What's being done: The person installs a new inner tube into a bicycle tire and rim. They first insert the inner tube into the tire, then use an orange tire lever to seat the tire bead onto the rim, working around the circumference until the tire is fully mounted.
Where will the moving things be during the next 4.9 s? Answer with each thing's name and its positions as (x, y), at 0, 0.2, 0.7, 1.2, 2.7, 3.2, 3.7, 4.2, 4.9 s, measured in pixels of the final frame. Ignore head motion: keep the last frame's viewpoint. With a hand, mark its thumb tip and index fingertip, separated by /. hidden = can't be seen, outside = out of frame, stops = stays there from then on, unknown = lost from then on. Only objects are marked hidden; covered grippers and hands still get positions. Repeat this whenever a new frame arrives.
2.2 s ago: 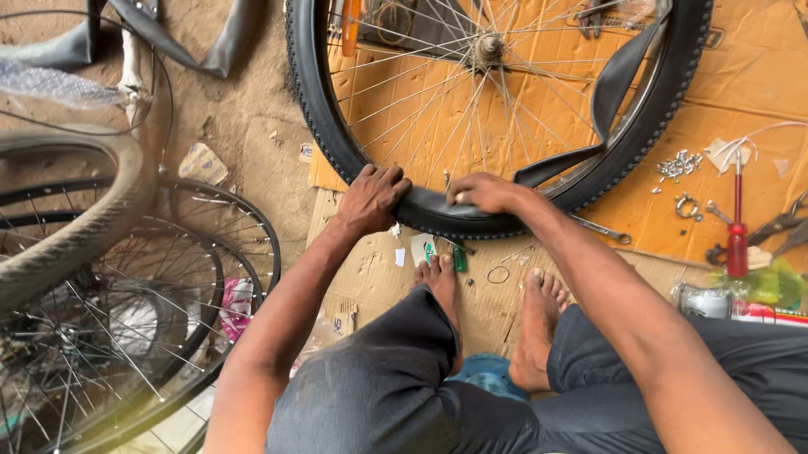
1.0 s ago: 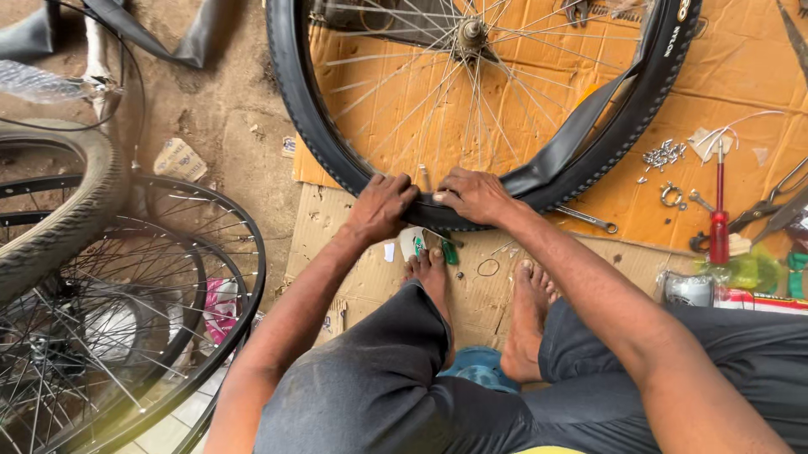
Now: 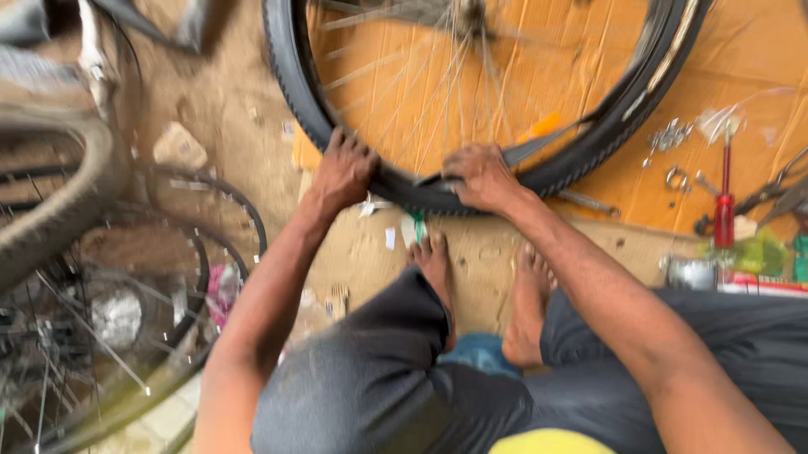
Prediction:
bicycle wheel with black knobby tire: (470, 32) (477, 31) (480, 35) (482, 37) (476, 31) (451, 33) (469, 33) (496, 65) outside
left hand: (375, 180)/(379, 168) (408, 207)/(420, 180) (379, 186)/(391, 169) (384, 175)/(380, 177) (342, 169)/(317, 164) (339, 148)/(323, 140) (341, 160)/(339, 150) (330, 160)/(326, 142) (474, 321)/(423, 170)
right hand: (451, 191)/(446, 179) (453, 196)/(445, 176) (439, 212)/(429, 189) (441, 203)/(424, 186) (440, 213)/(440, 201) (401, 195)/(402, 172) (421, 207)/(422, 197) (417, 237)/(424, 221) unknown

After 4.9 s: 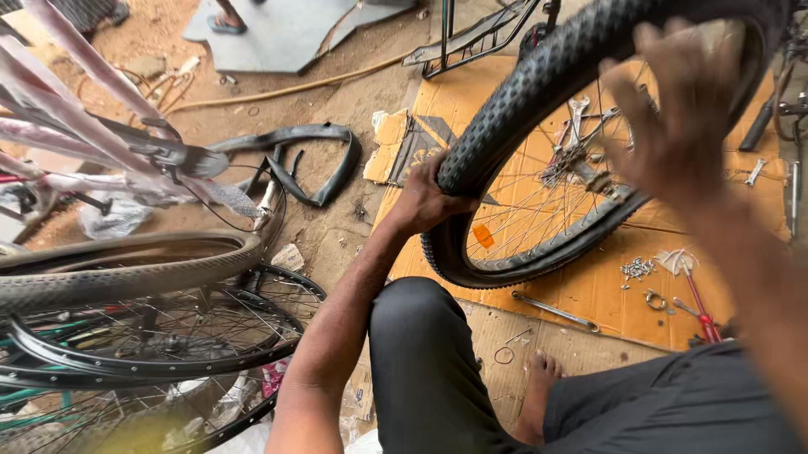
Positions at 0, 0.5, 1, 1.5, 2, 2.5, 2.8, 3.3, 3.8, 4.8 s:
bicycle wheel with black knobby tire: (581, 151) (595, 142) (601, 142) (571, 123) (531, 142) (525, 145) (526, 133) (568, 115) (584, 131) (585, 116)
left hand: (476, 205)/(465, 153) (459, 188)/(453, 133) (487, 164)/(488, 111) (479, 141)/(473, 61) (471, 149)/(479, 102) (484, 144)/(491, 78) (476, 117)/(479, 64) (530, 79)/(501, 22) (426, 201)/(407, 193) (536, 95)/(544, 37)
right hand: (594, 142)/(603, 100) (626, 71)/(621, 42) (599, 112)/(569, 65) (581, 66)/(554, 35) (543, 115)/(505, 54) (568, 112)/(560, 58) (550, 95)/(536, 39) (490, 146)/(510, 131) (527, 114)/(533, 120) (561, 99)/(550, 93)

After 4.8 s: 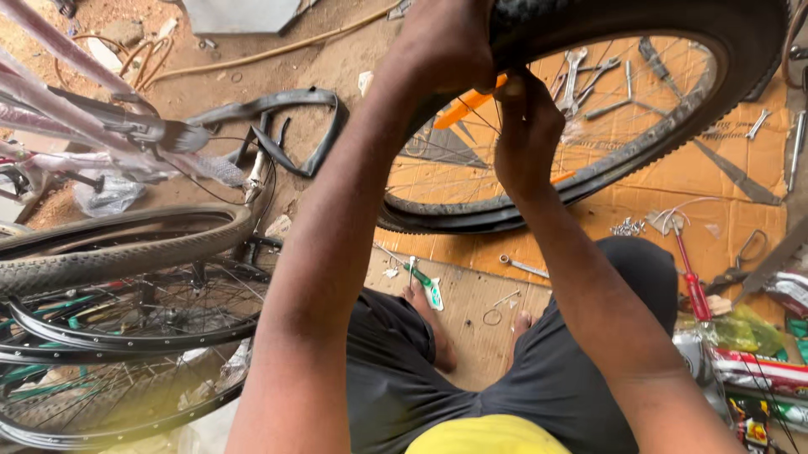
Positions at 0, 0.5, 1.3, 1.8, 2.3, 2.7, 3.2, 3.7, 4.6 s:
bicycle wheel with black knobby tire: (543, 107) (553, 115) (540, 126) (558, 132) (591, 132) (591, 124) (574, 117) (602, 129) (579, 133)
left hand: (488, 86)/(491, 19) (443, 143)/(425, 35) (448, 114)/(451, 59) (561, 77)/(531, 25) (460, 139)/(436, 77) (466, 151)/(445, 75) (451, 140)/(424, 73) (474, 163)/(467, 87) (459, 132)/(436, 75)
right hand: (511, 90)/(503, 83) (530, 102)/(528, 100) (516, 110)/(551, 97) (446, 162)/(438, 156) (476, 135)/(477, 135) (471, 124)/(478, 127) (570, 71)/(590, 52) (504, 116)/(508, 103) (438, 192)/(429, 182)

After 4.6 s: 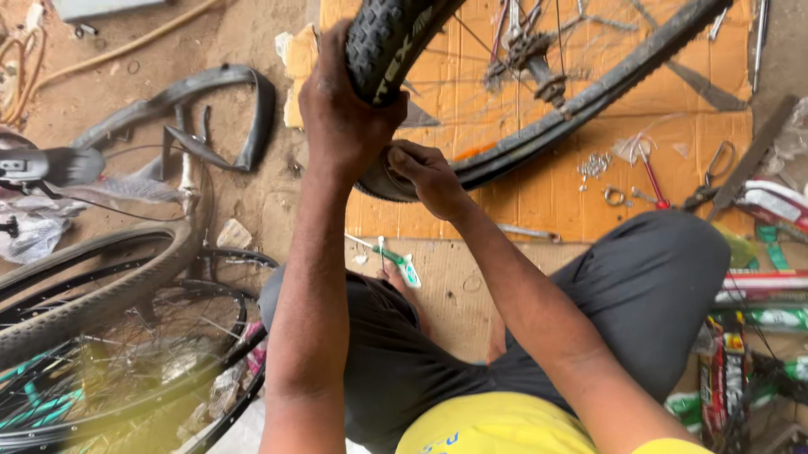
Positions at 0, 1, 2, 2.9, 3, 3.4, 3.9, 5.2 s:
bicycle wheel with black knobby tire: (537, 63) (532, 62) (532, 61) (519, 60) (523, 65) (519, 58) (533, 57) (511, 71)
left hand: (402, 87)/(358, 20) (439, 100)/(404, 25) (439, 120)/(354, 33) (417, 112)/(393, 54) (422, 106)/(395, 48) (422, 83)/(393, 25) (455, 70)/(423, 0) (394, 100)/outside
right hand: (396, 156)/(384, 148) (380, 137)/(384, 127) outside (418, 123)/(452, 96) (394, 163)/(411, 151) (420, 189)/(410, 173) (424, 172)/(419, 142) outside

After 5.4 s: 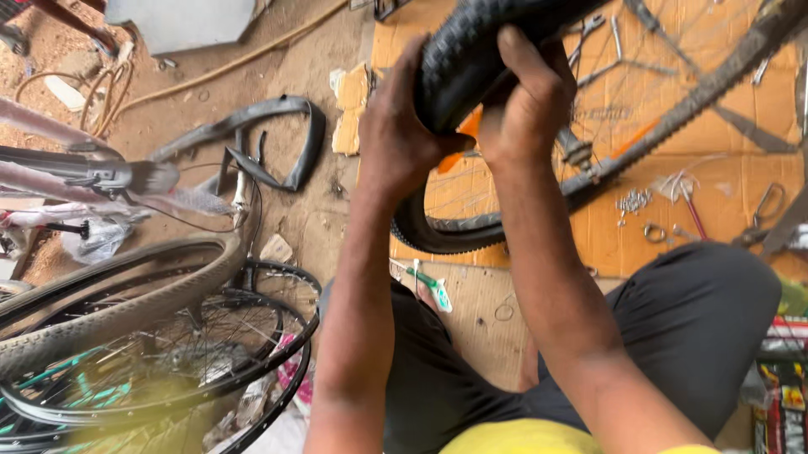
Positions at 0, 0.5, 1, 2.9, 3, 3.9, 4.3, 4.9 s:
bicycle wheel with black knobby tire: (562, 113) (565, 119) (558, 122) (561, 132) (564, 137) (596, 119) (599, 126) (593, 121)
left hand: (470, 140)/(421, 30) (480, 121)/(440, 56) (479, 131)/(444, 55) (441, 142)/(379, 83) (434, 134)/(394, 96) (459, 120)/(429, 74) (463, 143)/(446, 78) (462, 115)/(427, 109)
right hand: (511, 35)/(521, 3) (445, 197)/(440, 185) (432, 201)/(432, 184) (478, 69)/(484, 53) (470, 83)/(489, 68) (427, 170)/(427, 151) (432, 176)/(427, 168) (432, 212)/(437, 209)

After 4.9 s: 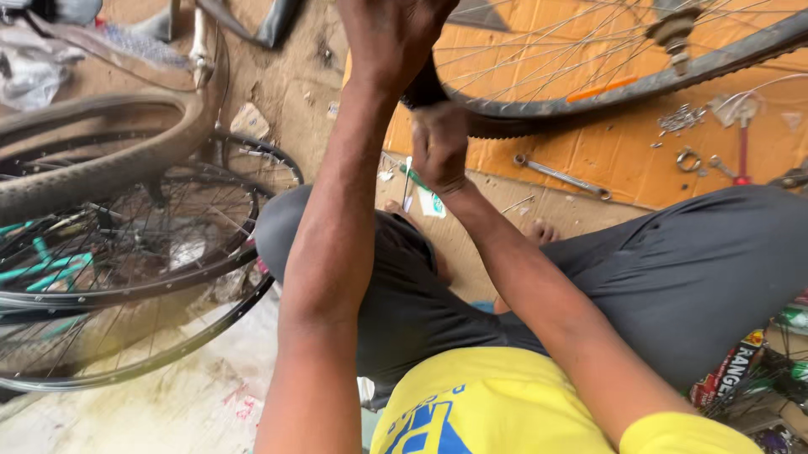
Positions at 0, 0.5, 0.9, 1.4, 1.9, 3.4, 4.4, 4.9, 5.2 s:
bicycle wheel with black knobby tire: (631, 38) (616, 34) (646, 40) (646, 33) (658, 19) (660, 25) (657, 43) (660, 46) (663, 39)
flat metal tire lever: (408, 183) (414, 220) (420, 210) (526, 137) (477, 119) (473, 128) (494, 140) (502, 145) (474, 154)
left hand: (462, 15)/(415, 1) (504, 34)/outside (482, 44)/outside (443, 57)/outside (431, 59)/(393, 23) (469, 71)/(430, 11) (495, 44)/outside (493, 57)/outside (491, 31)/outside
right hand: (416, 141)/(421, 138) (423, 221)/(423, 219) (437, 213)/(435, 214) (493, 117)/(476, 112) (461, 117)/(443, 112) (485, 126)/(469, 111) (468, 166)/(469, 157) (511, 150)/(513, 149) (461, 165)/(471, 168)

